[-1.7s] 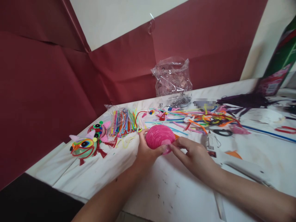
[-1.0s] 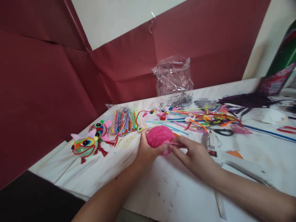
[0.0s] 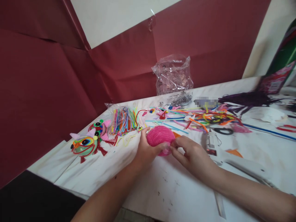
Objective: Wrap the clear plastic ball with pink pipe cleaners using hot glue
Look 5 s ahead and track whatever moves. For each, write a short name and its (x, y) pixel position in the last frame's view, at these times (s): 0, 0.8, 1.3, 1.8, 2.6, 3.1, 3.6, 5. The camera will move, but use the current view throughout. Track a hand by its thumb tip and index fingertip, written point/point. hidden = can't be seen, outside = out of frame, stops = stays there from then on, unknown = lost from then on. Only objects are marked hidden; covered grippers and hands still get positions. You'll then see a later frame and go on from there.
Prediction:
left hand: (168, 143)/(150, 129) (159, 136)/(150, 129) (168, 143)/(150, 129) (166, 141)/(149, 128) (167, 142)/(150, 129) (165, 140)/(149, 129) (168, 142)/(147, 128) (165, 142)/(149, 130)
right hand: (172, 147)/(175, 154) (173, 143)/(175, 149) (172, 145)/(174, 152) (173, 144)/(173, 151) (174, 144)/(175, 150) (174, 143)/(173, 147) (174, 142)/(175, 146) (168, 140)/(179, 147)

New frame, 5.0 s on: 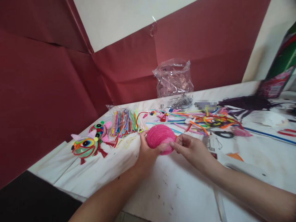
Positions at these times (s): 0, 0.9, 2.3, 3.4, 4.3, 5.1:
ball wrapped in pink pipe cleaners: (161, 139) (163, 141) (164, 146) (165, 144) (158, 142) (140, 138)
left hand: (166, 144)/(150, 131) (163, 140)/(154, 135) (152, 133)/(154, 140) (168, 143)/(158, 132) (155, 140)/(152, 134) (132, 136)/(135, 131)
right hand: (169, 142)/(180, 149) (164, 150)/(170, 129) (168, 148)/(165, 134) (168, 159)/(164, 131) outside outside

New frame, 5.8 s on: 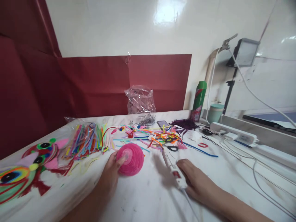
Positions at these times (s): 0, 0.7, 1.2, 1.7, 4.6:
ball wrapped in pink pipe cleaners: (130, 159) (124, 161) (125, 161) (125, 162) (123, 159)
white hot glue gun: (175, 172) (167, 174) (162, 175) (160, 174) hidden
left hand: (126, 152)/(124, 149) (124, 159)/(117, 153) (127, 162)/(118, 154) (127, 162)/(118, 154) (124, 158)/(115, 151)

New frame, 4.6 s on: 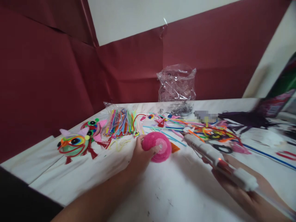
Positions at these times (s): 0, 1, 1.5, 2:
white hot glue gun: hidden (228, 142) (203, 154) (215, 163)

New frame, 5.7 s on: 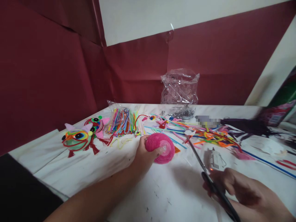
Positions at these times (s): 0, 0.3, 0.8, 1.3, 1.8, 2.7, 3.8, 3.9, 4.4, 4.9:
black-handled scissors: (200, 169) (192, 171) (189, 171) (188, 170) (189, 169) (189, 178) (187, 171) stops
left hand: (163, 148)/(151, 137) (164, 149)/(151, 137) (166, 152)/(153, 139) (168, 153)/(154, 140) (168, 152)/(154, 140) (164, 150)/(154, 140) (163, 149)/(153, 140) (163, 147)/(154, 140) (164, 148)/(154, 139) (163, 144)/(154, 140)

